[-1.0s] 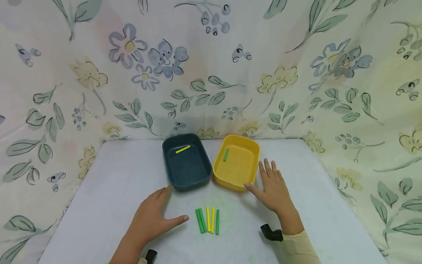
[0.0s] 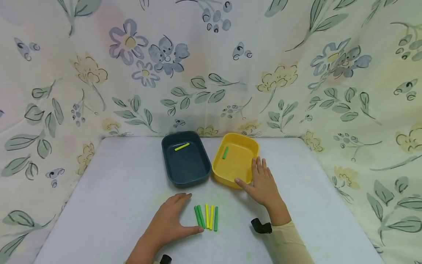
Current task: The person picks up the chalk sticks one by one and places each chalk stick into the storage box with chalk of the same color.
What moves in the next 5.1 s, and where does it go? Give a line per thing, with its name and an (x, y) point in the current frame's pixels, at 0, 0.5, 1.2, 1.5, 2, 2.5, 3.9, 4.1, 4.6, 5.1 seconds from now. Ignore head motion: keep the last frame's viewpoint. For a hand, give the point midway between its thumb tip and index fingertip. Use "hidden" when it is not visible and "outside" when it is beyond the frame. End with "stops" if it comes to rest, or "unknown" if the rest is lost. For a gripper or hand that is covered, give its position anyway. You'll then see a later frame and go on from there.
green chalk stick: (198, 218) (198, 218) (198, 218) (198, 217) (198, 216) (201, 210) (217, 181) (219, 179) (220, 174) (221, 168)
left hand: (196, 212) (200, 217) (199, 219) (199, 219) (199, 217) (203, 212) (219, 183) (221, 180) (222, 175) (222, 169)

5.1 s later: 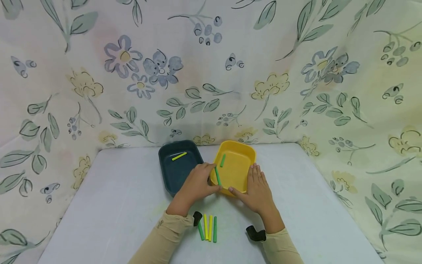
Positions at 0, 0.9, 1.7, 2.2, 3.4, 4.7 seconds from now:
left hand: (219, 177) (222, 173) (217, 176) (214, 183) (220, 215) (218, 232)

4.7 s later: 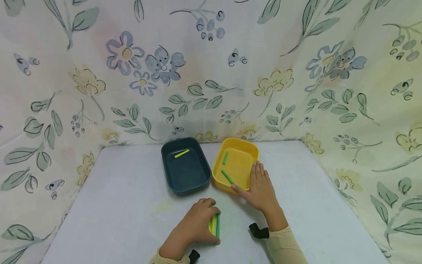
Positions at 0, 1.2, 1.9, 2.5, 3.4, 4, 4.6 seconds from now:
green chalk stick: (218, 227) (225, 212) (224, 206) (224, 201) (225, 195) (225, 192) (225, 187)
left hand: (220, 230) (227, 213) (227, 208) (226, 202) (227, 197) (228, 194) (227, 189)

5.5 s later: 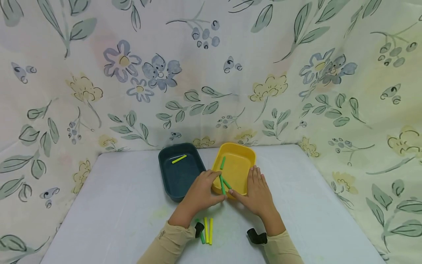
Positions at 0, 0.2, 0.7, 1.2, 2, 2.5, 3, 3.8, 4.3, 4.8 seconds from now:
left hand: (224, 185) (224, 184) (224, 182) (223, 181) (224, 180) (223, 181) (221, 185) (219, 193) (219, 200) (218, 208)

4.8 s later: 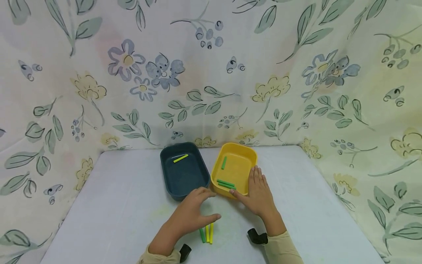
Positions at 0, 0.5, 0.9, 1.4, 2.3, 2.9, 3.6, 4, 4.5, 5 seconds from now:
green chalk stick: (202, 235) (202, 235) (202, 235) (202, 235) (200, 229) (201, 229) (200, 229) (201, 229) (202, 227) (206, 218)
left hand: (219, 208) (214, 213) (209, 216) (205, 226) (204, 230) (201, 228) (200, 234) (201, 236) (203, 229) (209, 221)

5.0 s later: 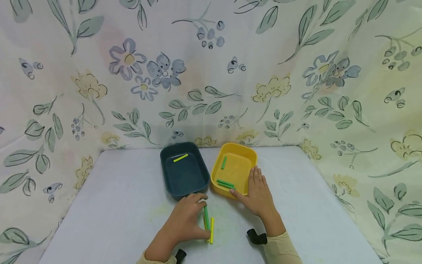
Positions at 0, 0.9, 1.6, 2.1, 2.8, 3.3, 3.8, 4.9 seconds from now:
green chalk stick: (206, 218) (210, 204) (215, 189) (218, 183) (220, 179) (221, 177) (221, 177) (220, 183)
left hand: (209, 220) (212, 205) (217, 189) (219, 183) (220, 183) (221, 180) (221, 178) (220, 183)

